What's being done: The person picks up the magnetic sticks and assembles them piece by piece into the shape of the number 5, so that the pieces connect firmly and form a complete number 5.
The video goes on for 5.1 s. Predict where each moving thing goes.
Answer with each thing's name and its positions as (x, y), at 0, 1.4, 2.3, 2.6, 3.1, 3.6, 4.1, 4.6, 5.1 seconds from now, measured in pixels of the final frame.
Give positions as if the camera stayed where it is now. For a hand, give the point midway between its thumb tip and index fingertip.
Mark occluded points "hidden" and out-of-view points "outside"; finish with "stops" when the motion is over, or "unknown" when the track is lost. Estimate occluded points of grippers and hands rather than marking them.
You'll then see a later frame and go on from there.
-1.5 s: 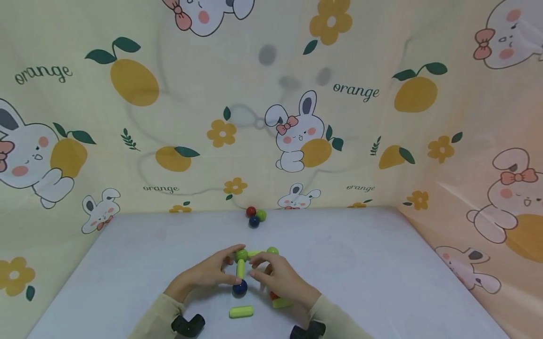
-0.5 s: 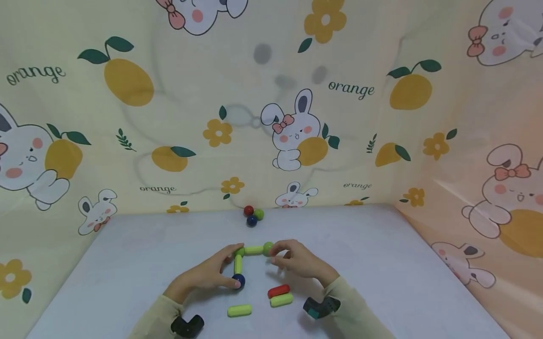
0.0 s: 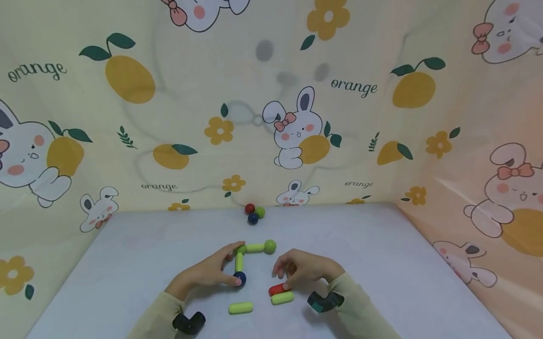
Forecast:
red magnetic stick: (279, 289) (259, 275) stops
right hand: (283, 281) (266, 274) (263, 275) (262, 277) (261, 276) (270, 258) (276, 230) (271, 215) (264, 210)

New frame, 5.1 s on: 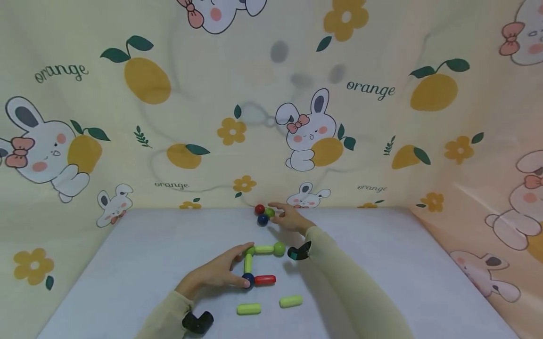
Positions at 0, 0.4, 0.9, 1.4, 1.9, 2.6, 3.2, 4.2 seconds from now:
green magnetic ball: (270, 213) (272, 216) (280, 222) (289, 228) (294, 238) (288, 269) (285, 276) (283, 278)
right hand: (274, 212) (275, 217) (283, 221) (292, 227) (297, 238) (291, 268) (288, 275) (286, 279)

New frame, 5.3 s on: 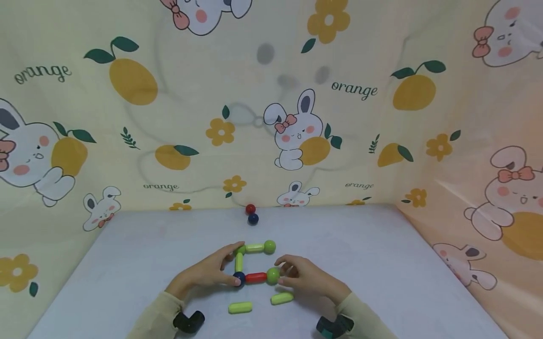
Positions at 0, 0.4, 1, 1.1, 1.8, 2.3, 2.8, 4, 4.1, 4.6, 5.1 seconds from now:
right hand: (280, 273) (287, 282) (284, 298) (284, 298) (287, 297) (285, 296) (282, 295) (280, 292) (280, 292) (280, 290) (280, 287)

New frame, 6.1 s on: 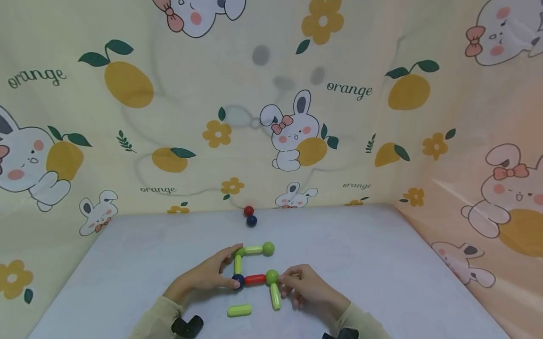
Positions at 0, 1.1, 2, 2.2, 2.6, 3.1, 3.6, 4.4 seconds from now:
dark blue magnetic ball: (251, 221) (251, 221) (251, 221) (251, 221) (251, 221) (251, 221) (252, 226) (254, 236)
left hand: (247, 263) (247, 263) (245, 251) (245, 241) (250, 227) (258, 222) (259, 228) (261, 234)
right hand: (283, 282) (279, 266) (277, 274) stops

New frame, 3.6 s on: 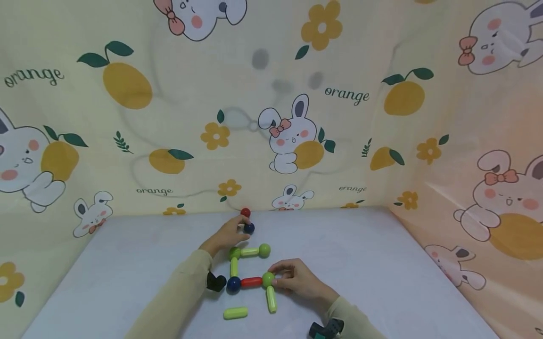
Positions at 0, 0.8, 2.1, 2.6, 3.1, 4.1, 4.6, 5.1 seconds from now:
dark blue magnetic ball: (249, 228) (251, 238) (240, 246) (249, 269) (263, 292) (276, 319) stops
left hand: (256, 230) (257, 236) (246, 244) (256, 265) (271, 291) (278, 317) (273, 302) (257, 274)

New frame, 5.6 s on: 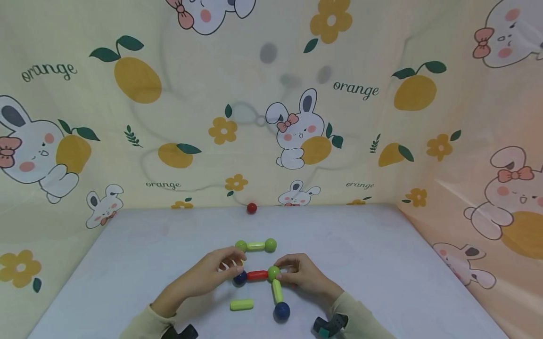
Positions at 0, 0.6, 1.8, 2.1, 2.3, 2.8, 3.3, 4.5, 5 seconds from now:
light green magnetic stick: (242, 304) (242, 304) (242, 305) (242, 305) (242, 305) (247, 309) (258, 312) stops
left hand: (251, 263) (243, 286) (247, 305) (247, 306) (246, 306) (252, 309) (262, 315) stops

